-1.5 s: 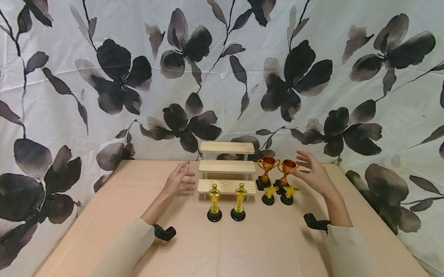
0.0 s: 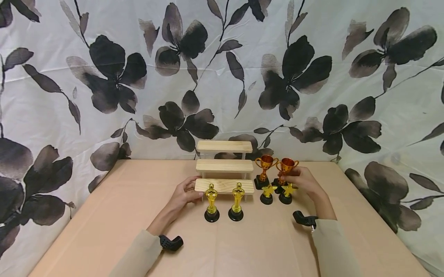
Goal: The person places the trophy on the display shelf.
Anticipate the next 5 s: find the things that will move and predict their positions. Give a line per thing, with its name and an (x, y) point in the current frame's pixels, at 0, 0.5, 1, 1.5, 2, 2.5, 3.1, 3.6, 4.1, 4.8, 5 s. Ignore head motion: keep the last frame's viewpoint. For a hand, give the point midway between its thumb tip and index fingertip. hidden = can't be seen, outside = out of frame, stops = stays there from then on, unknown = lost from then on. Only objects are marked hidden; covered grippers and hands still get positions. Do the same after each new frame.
orange-gold cup trophy: (284, 175) (287, 172) (295, 163) (293, 157) (280, 154) (263, 138) (246, 122) (231, 115) (219, 119) (213, 127) (212, 129)
right hand: (286, 175) (290, 172) (297, 162) (295, 157) (281, 155) (265, 140) (248, 123) (234, 116) (222, 120) (217, 127) (216, 129)

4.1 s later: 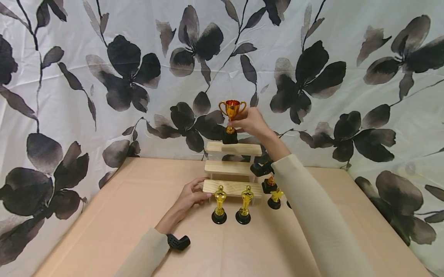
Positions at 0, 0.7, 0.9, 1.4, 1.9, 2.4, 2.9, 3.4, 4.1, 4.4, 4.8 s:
orange-gold cup trophy: (231, 122) (224, 129) stops
right hand: (234, 122) (228, 129) (227, 131) (225, 131) (225, 131) (234, 124) (258, 129) (282, 144) (291, 159) (293, 165) (287, 167)

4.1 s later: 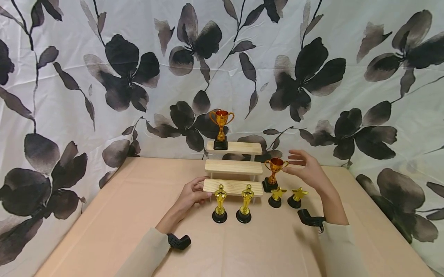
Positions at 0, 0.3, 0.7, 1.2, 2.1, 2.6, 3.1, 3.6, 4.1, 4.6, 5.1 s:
orange-gold cup trophy: (273, 174) (273, 174) (273, 174) (273, 174) (274, 176) (277, 173) (282, 166) (284, 159) (283, 156) (278, 150) (266, 136)
right hand: (292, 158) (293, 163) (287, 165) (285, 169) (279, 176) (281, 174) (286, 166) (289, 158) (286, 156) (282, 150) (271, 136)

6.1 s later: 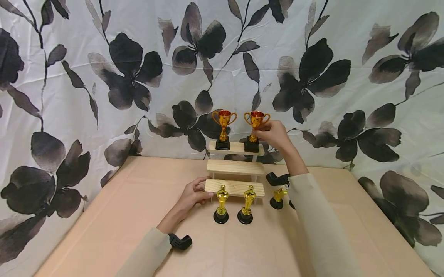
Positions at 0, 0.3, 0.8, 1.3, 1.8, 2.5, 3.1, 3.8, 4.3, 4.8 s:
right hand: (259, 131) (259, 131) (257, 131) (257, 131) (259, 132) (277, 142) (297, 161) (302, 183) (303, 197) (304, 200)

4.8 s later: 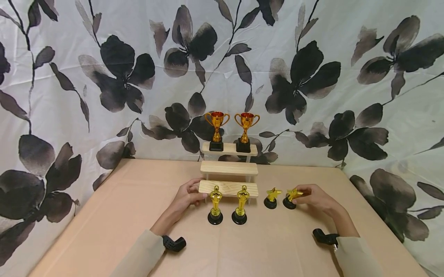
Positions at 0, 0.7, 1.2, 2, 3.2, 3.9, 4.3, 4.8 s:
gold star trophy: (291, 199) (292, 199) (292, 198) (294, 191) (294, 180) (288, 175) (278, 170) (265, 165)
right hand: (297, 198) (296, 199) (297, 198) (300, 193) (300, 181) (292, 175) (283, 170) (269, 165)

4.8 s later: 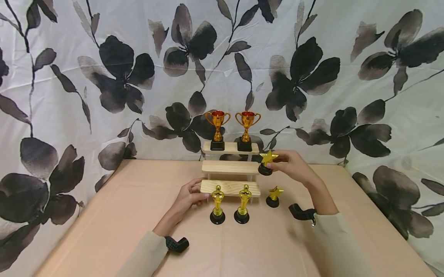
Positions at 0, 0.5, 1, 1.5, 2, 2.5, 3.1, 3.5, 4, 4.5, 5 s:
gold star trophy: (267, 163) (258, 158) (249, 152) (236, 152) (230, 152) (224, 154) (216, 156) stops
right hand: (271, 163) (263, 159) (254, 152) (242, 153) (238, 154) (232, 154) (225, 155) (225, 157) (224, 159) (223, 158) (233, 154)

